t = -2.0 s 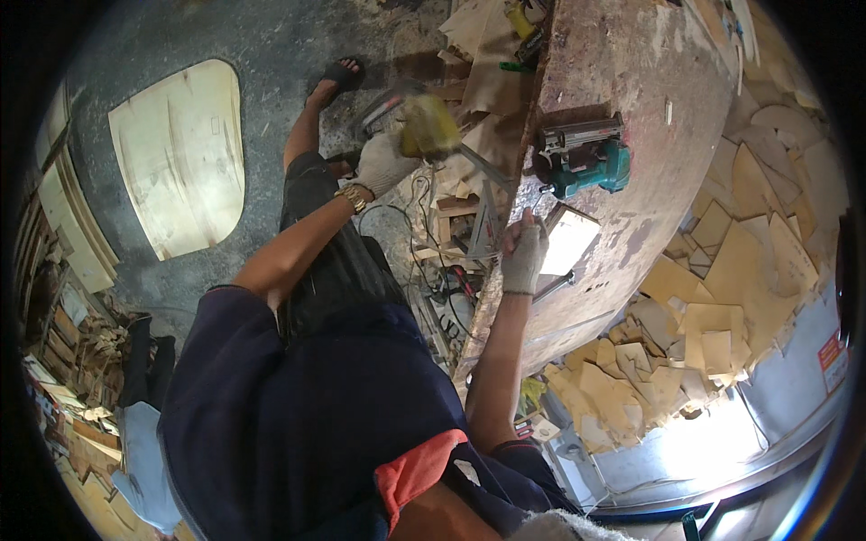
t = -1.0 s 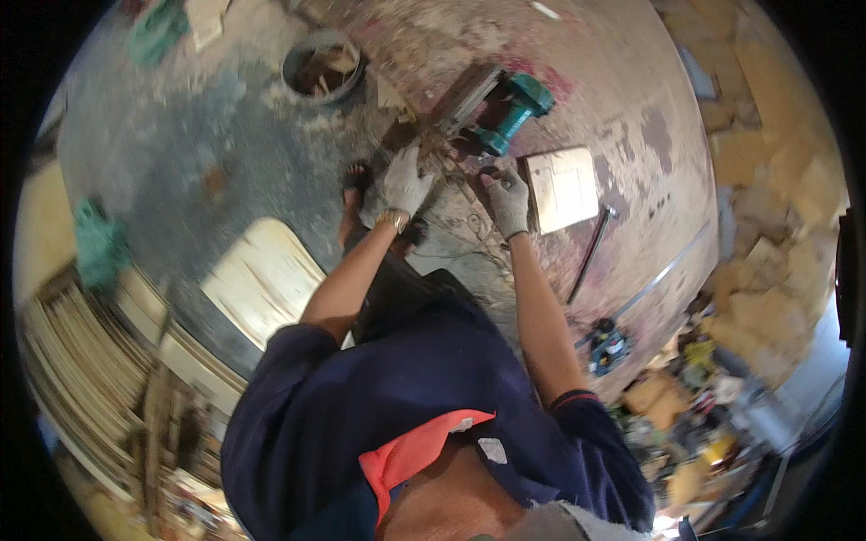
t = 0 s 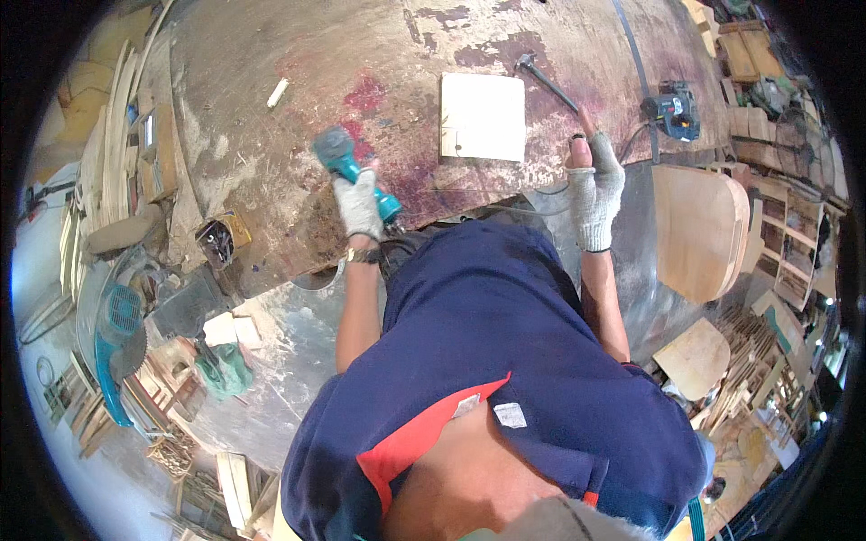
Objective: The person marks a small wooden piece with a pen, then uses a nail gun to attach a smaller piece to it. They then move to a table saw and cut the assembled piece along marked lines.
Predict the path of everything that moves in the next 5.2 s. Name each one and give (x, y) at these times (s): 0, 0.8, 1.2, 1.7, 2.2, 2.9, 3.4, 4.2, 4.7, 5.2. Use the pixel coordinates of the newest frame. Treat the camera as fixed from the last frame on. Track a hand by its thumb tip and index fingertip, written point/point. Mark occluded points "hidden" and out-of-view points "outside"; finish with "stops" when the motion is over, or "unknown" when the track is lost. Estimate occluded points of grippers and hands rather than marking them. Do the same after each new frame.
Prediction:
teal nail gun: (349, 169) (613, 391) (562, 56) (595, 125) (581, 115) (577, 120) (564, 130) (540, 147) (553, 123) (550, 91)
thin black air hose: (548, 191) hidden hidden hidden (575, 186) hidden hidden hidden (578, 191) (575, 196)
right hand: (573, 139)/(585, 111) (512, 361)/(477, 261) (565, 209)/(565, 93) (598, 157)/(606, 137) (593, 143)/(593, 122) (572, 130)/(586, 120) (564, 140)/(567, 119) (544, 162)/(543, 136) (552, 132)/(557, 109) (542, 97)/(550, 89)

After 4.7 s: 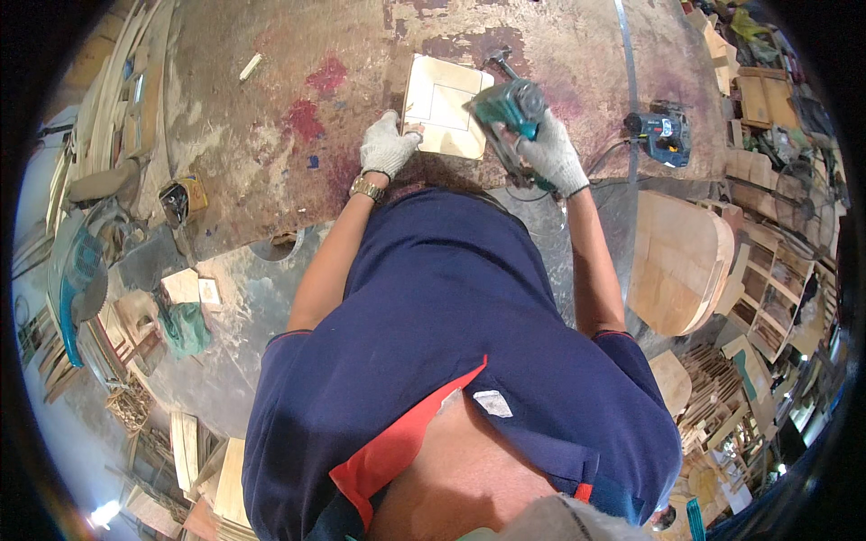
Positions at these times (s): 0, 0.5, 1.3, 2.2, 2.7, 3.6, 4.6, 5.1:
teal nail gun: (509, 122) (513, 89) (502, 90) (517, 80) (446, 129) (441, 124) stops
marked square plywood piece: (445, 107) (441, 108) (438, 107) (408, 109) (321, 136) (315, 159) (321, 153) (328, 145)
claw hammer: (506, 66) (506, 66) (506, 66) (506, 66) (506, 66) (231, 188) (336, 130) (360, 123)
thin black air hose: (528, 197) (526, 204) (527, 204) (527, 200) hidden hidden hidden (492, 199)
left hand: (421, 132)/(397, 131) (425, 129)/(401, 130) (423, 130)/(401, 127) (380, 131)/(364, 135) (298, 162)/(300, 169) (339, 165)/(338, 175) (352, 164)/(339, 185) (352, 166)/(346, 185)
right hand: (507, 131)/(520, 108) (506, 93)/(518, 87) (491, 98)/(504, 84) (509, 90)/(526, 74) (464, 121)/(468, 96) (364, 148)/(338, 131) (424, 134)/(413, 109) (418, 146)/(413, 121)

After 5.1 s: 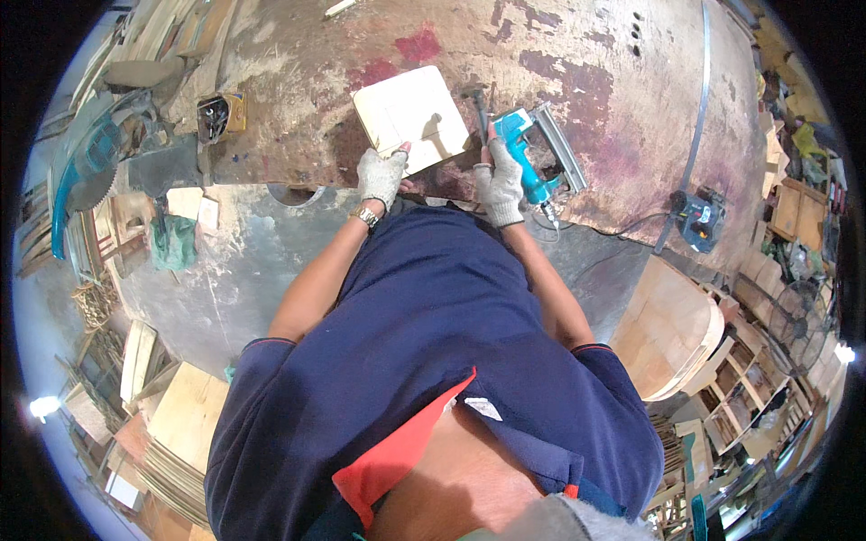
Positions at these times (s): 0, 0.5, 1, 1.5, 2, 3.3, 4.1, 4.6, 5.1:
marked square plywood piece: (410, 119) (407, 118) (405, 118) (405, 119) (405, 118) (403, 115) (405, 113) (371, 56) (374, 62)
claw hammer: (482, 122) (481, 121) (466, 143) (474, 156) (454, 164) (463, 149) (488, 123) (499, 108) (489, 112)
left hand: (410, 143)/(395, 159) (404, 144)/(392, 157) (406, 143)/(393, 159) (405, 144)/(391, 160) (402, 144)/(392, 162) (395, 168)/(373, 141) (391, 165)/(369, 142) (314, 66)/(304, 63) (324, 77)/(319, 75)
right hand: (484, 149)/(488, 123) (473, 155)/(485, 126) (472, 180)/(474, 157) (475, 203)/(477, 173) (471, 208)/(469, 172) (488, 169)/(491, 164) (503, 144)/(503, 152) (512, 131)/(508, 140) (504, 135)/(504, 146)

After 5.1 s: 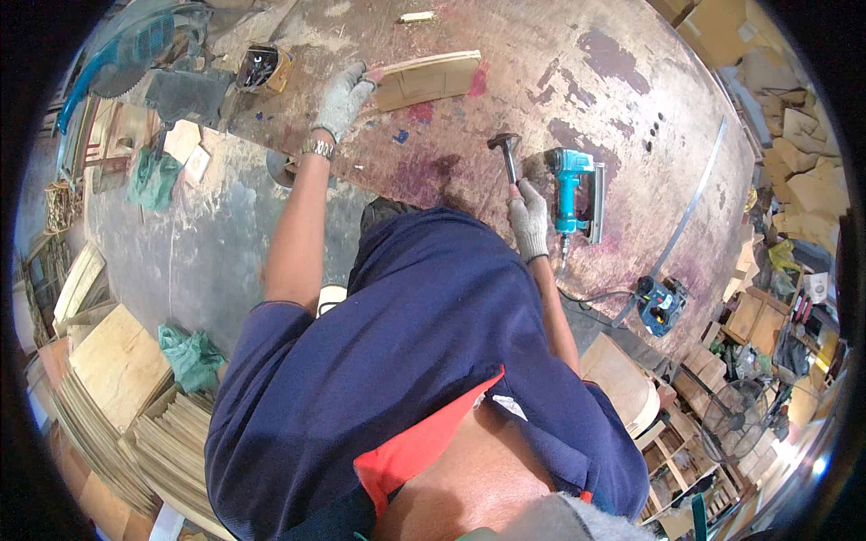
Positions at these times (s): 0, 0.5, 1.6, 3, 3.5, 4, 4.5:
marked square plywood piece: (426, 80) (432, 140) (433, 138) (430, 138) (434, 135) stops
claw hammer: (509, 161) (487, 193) (469, 168) (454, 112) (427, 127) (407, 131) (411, 153)
left hand: (379, 74)/(372, 70) (411, 187)/(409, 163) (404, 184)/(404, 167) (412, 197)/(411, 167) (412, 197)/(410, 167) (419, 212)/(424, 180) (425, 214)/(423, 181)
right hand: (512, 186)/(508, 195) (500, 211)/(508, 215) (482, 191)/(483, 181) (453, 139)/(458, 120) (440, 161)/(440, 129) (436, 152)/(428, 137) (446, 182)/(429, 151)

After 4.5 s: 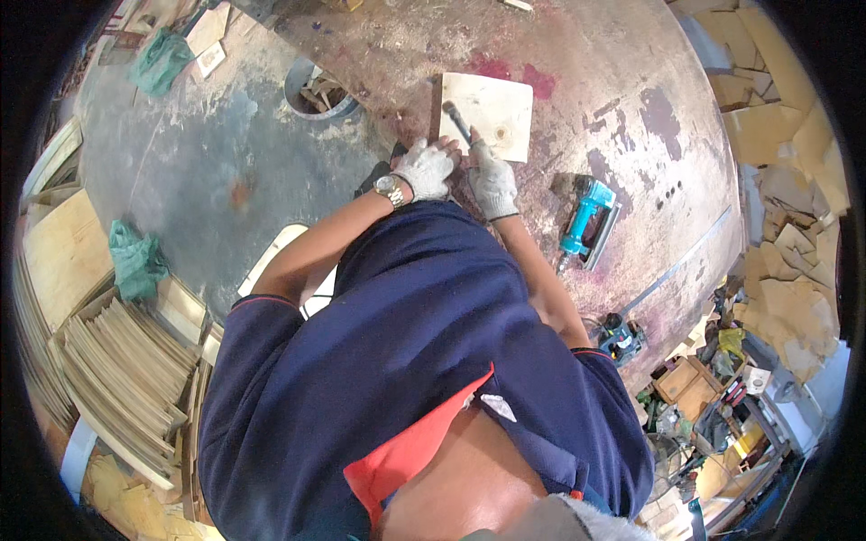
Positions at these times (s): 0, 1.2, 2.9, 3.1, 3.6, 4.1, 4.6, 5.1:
marked square plywood piece: (487, 116) (506, 149) (110, 242) (97, 235) (65, 219) (50, 189) hidden hidden
claw hammer: (460, 124) (559, 147) hidden hidden hidden hidden hidden hidden
left hand: (443, 187)/(452, 155) (428, 107)/(432, 64) (107, 274)/(115, 261) (94, 259)/(102, 253) (65, 241)/(70, 232) (48, 207)/(52, 202) unknown
right hand: (476, 164)/(473, 129) (484, 174)/(458, 176) (250, 147)/(261, 152) (230, 140)/(241, 144) (134, 105)/(145, 104) (122, 108)/(129, 107) (115, 97)/(121, 95) unknown

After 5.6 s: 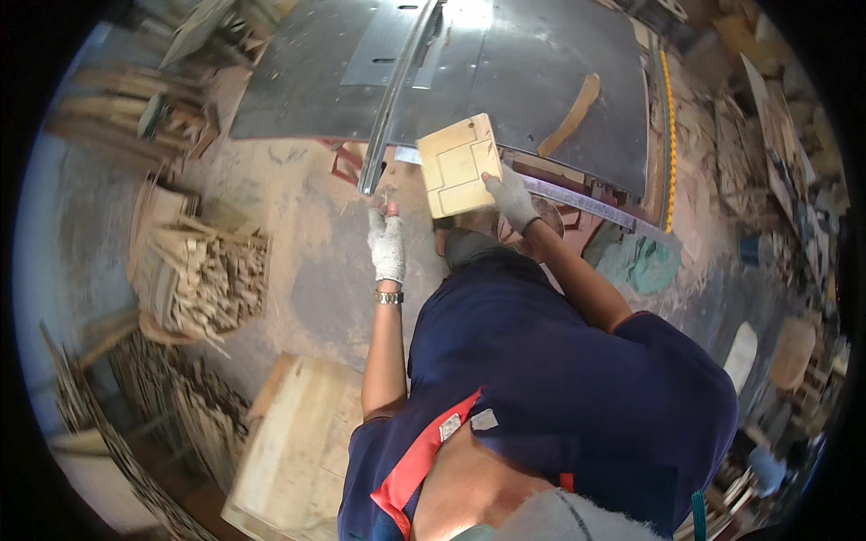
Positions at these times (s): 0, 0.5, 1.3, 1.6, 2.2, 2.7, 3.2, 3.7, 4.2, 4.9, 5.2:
marked square plywood piece: (459, 165) (471, 114) (471, 114) (471, 114) (471, 114) (471, 114) (471, 114) (471, 114) (471, 114) (424, 111) (411, 111)
metal table saw fence: (396, 88) (402, 102) (411, 86) (388, 72) (305, 71) (305, 63) stops
left hand: (393, 205)/(380, 202) (366, 185)/(371, 190) (387, 197)/(379, 187) (358, 189)/(350, 174) (287, 179)/(282, 164) (362, 138)/(372, 109) (359, 139)/(369, 113) (357, 139)/(368, 112) (366, 133)/(375, 107) (379, 139)/(376, 110) (383, 159)/(382, 130)
right hand: (484, 173)/(485, 164) (503, 165)/(521, 164) (437, 276)/(447, 278) (429, 264)/(439, 265) (419, 259)/(430, 262) (399, 211)/(408, 210) (395, 211)/(402, 215) (395, 205)/(399, 211) (431, 208)/(431, 215) (467, 121)/(479, 107) (434, 144)/(461, 127)

